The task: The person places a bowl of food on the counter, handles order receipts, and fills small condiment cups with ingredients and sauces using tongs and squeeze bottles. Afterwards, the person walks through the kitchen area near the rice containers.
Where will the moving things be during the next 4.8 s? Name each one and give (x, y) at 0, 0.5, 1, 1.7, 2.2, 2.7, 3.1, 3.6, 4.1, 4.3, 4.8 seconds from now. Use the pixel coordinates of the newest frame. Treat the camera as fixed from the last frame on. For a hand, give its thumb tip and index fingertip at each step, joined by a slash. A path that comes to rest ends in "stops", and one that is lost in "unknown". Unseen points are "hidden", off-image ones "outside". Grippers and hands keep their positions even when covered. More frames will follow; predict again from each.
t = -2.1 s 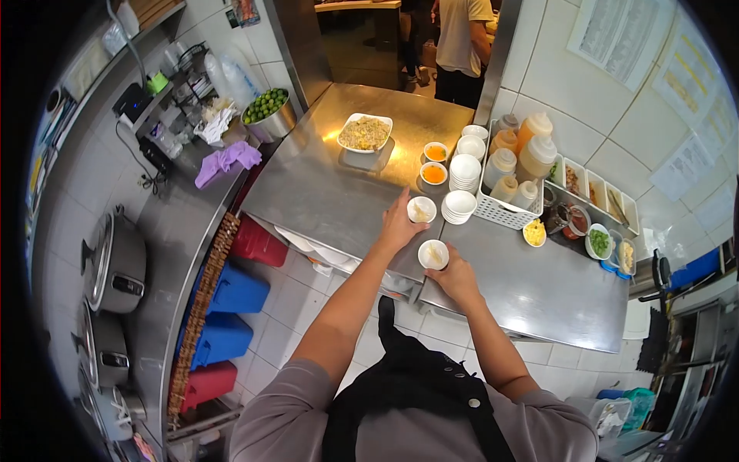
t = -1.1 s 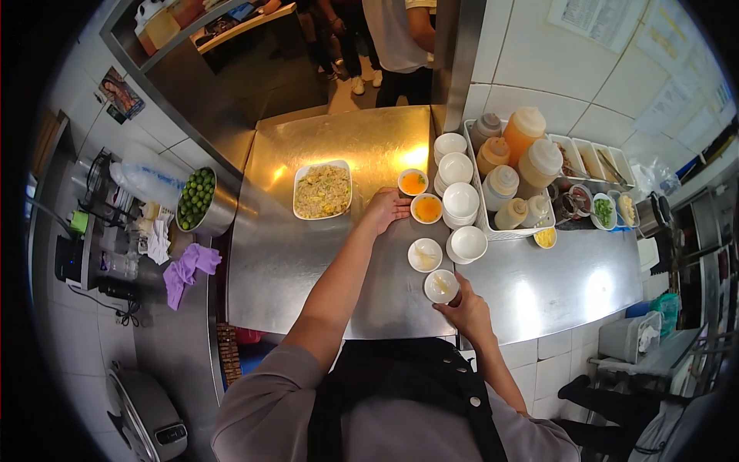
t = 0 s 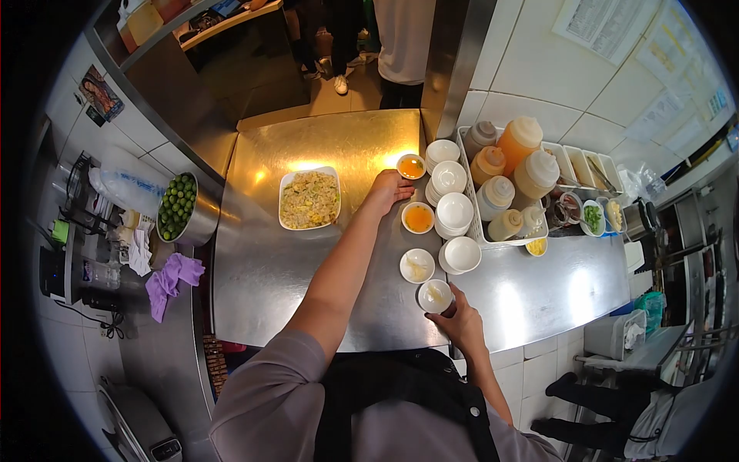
white condiment cup with garlic: (417, 266) (417, 266) (417, 266) (417, 266) (410, 235) (417, 222) stops
white condiment cup with garlic: (435, 297) (434, 295) (431, 292) (424, 285) (418, 269) (416, 261) (422, 259) stops
cup of orange sauce: (418, 218) (418, 218) (414, 208) (409, 193) stops
translucent squeeze bottle of dark sauce: hidden hidden hidden hidden hidden hidden hidden hidden hidden (128, 250) (100, 242)
left hand: (402, 175)/(408, 174) (423, 237)/(409, 188) (415, 227)/(404, 180) (407, 219)/(390, 182) (405, 241)/(394, 223) (408, 235)/(395, 212) (407, 255)/(398, 226) (153, 283)/(149, 271) (116, 236)/(113, 239) (121, 233)/(117, 238) (96, 236)/(92, 241)
right hand: (430, 317)/(453, 285) (431, 316)/(453, 284) (427, 314)/(450, 282) (419, 306)/(443, 277) (415, 290)/(436, 272) (412, 283)/(426, 291) (408, 281)/(421, 288) (366, 291)/(381, 307) (285, 311)/(299, 320) (280, 311)/(295, 318) (262, 306)/(276, 313)

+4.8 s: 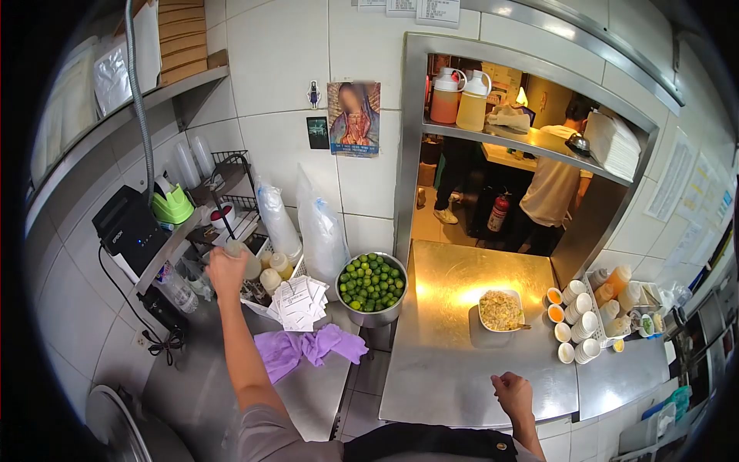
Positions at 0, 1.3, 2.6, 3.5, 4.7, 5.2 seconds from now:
translucent squeeze bottle of dark sauce: (242, 262) (553, 362) (547, 339) stops
left hand: (242, 253)/(226, 252) (564, 381)/(561, 356) (551, 354)/(544, 332) (557, 353)/(549, 334) stops
right hand: (494, 378)/(498, 385) (552, 390)/(569, 362) (610, 390)/(613, 385) unknown

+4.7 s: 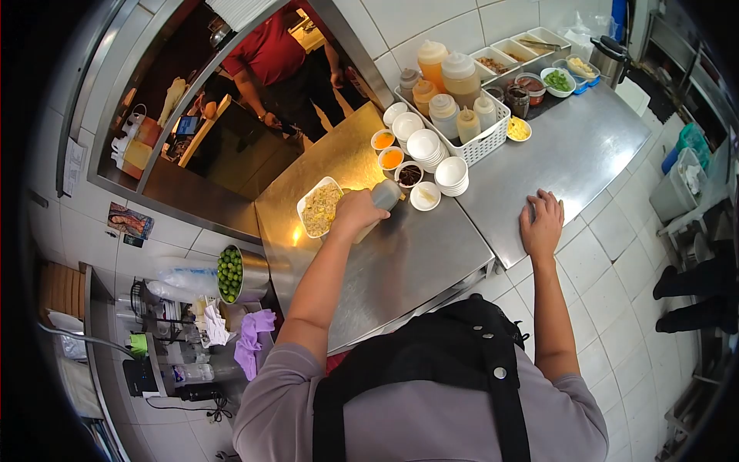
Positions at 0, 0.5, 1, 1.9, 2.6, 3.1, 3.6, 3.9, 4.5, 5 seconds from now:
translucent squeeze bottle of dark sauce: (380, 201) (381, 200) (385, 217) (391, 221) (389, 220) (388, 219) (390, 220) (393, 221) (331, 249) (174, 338)
left hand: (386, 217)/(370, 205) (389, 216)/(371, 205) (397, 230)/(373, 214) (396, 240)/(380, 223) (394, 238)/(378, 222) (392, 238)/(376, 222) (393, 238)/(377, 224) (399, 238)/(381, 225) (328, 264)/(300, 241) (167, 335)/(159, 349)

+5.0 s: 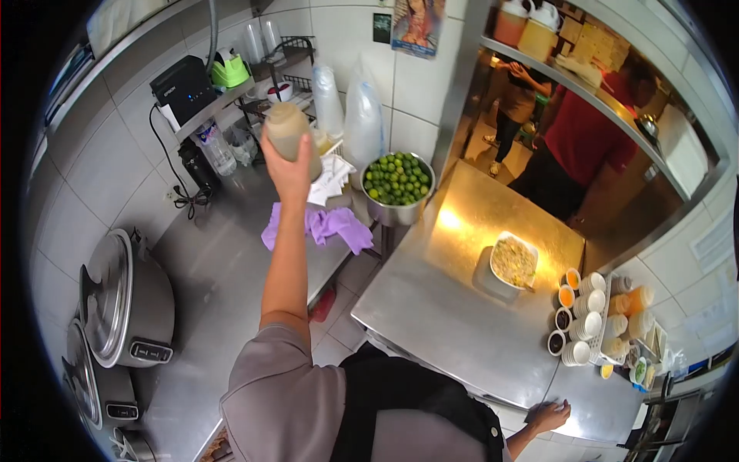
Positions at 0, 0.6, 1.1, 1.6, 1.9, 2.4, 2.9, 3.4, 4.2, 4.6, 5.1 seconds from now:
left hand: (308, 136)/(269, 123) (300, 128)/(282, 110) (291, 126)/(283, 117) (316, 158)/(317, 153) (385, 219)/(373, 216) (409, 271)/(406, 281) stops
right hand: (560, 404)/(566, 402) (537, 395)/(546, 400) (537, 395)/(546, 400) (537, 394)/(546, 399) (537, 394)/(546, 398) (540, 390)/(550, 396) (543, 385)/(550, 397) stops

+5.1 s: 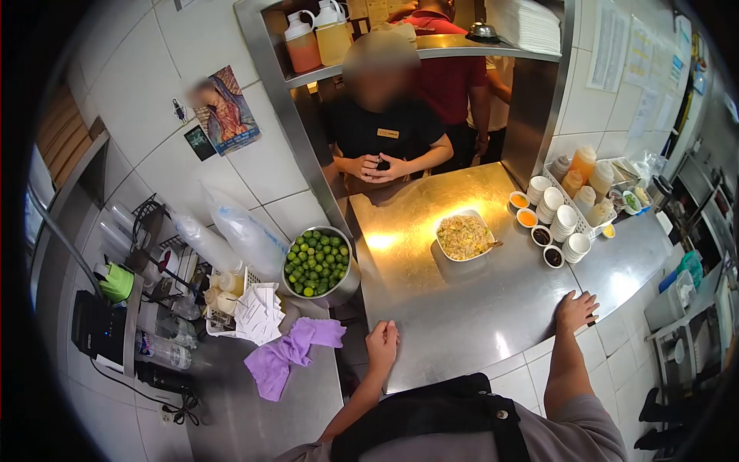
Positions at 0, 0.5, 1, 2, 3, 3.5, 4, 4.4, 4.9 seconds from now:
squeeze bottle of brown sauce: (560, 167) (560, 167) (560, 167) (560, 167) (560, 167) (560, 167) (558, 167) (563, 158) (650, 183)
left hand: (392, 322)/(395, 333) (394, 323)/(396, 333) (394, 323)/(394, 333) (395, 324)/(394, 333) (380, 311)/(383, 320) (395, 324)/(404, 331) (433, 399)/(440, 404) (471, 355)/(471, 360) (591, 250)/(585, 239)
right hand: (574, 293)/(589, 293) (574, 294)/(589, 294) (575, 295)/(588, 295) (575, 295)/(589, 296) (581, 301)/(588, 298) (596, 189)/(600, 186) (563, 171)/(557, 160) (566, 153)/(562, 144) (661, 179)/(654, 158)

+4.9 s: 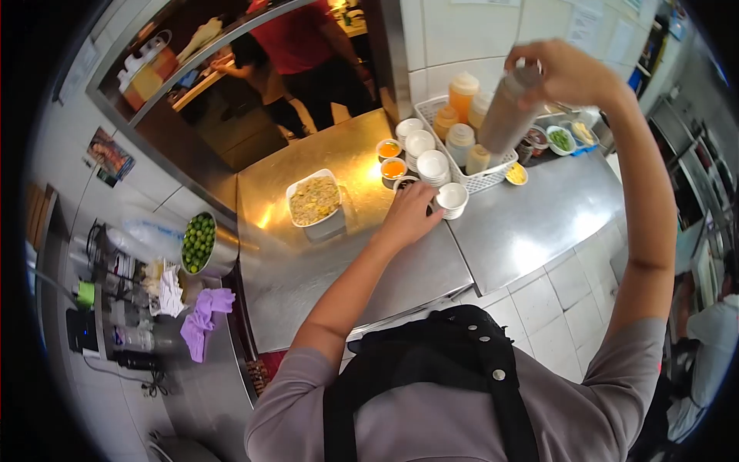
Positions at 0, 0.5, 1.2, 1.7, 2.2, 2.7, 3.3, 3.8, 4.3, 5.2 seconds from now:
squeeze bottle of brown sauce: (510, 110) (525, 223) (522, 220) (521, 221) (503, 228) (478, 236) (468, 233) (471, 234) (476, 239) (480, 266)
small white condiment cup: (453, 196) (457, 194) (438, 248) (437, 235) (443, 270) stops
small white condiment cup: hidden hidden (437, 252) (436, 240) stops
left hand: (443, 209)/(436, 195) (466, 205)/(445, 185) (442, 261)/(431, 234) (445, 253)/(429, 221) (448, 290)/(434, 253) (439, 283)/(416, 248) (360, 266)/(343, 251) (362, 266)/(345, 252) unknown
right hand: (532, 101)/(517, 69) (534, 228)/(528, 206) (525, 225)/(539, 181) (503, 229)/(536, 204) (496, 243)/(507, 211) (490, 253)/(483, 222) (488, 249)/(483, 227) (489, 250)/(486, 230) (488, 256)/(485, 234) (498, 284)/(494, 259)

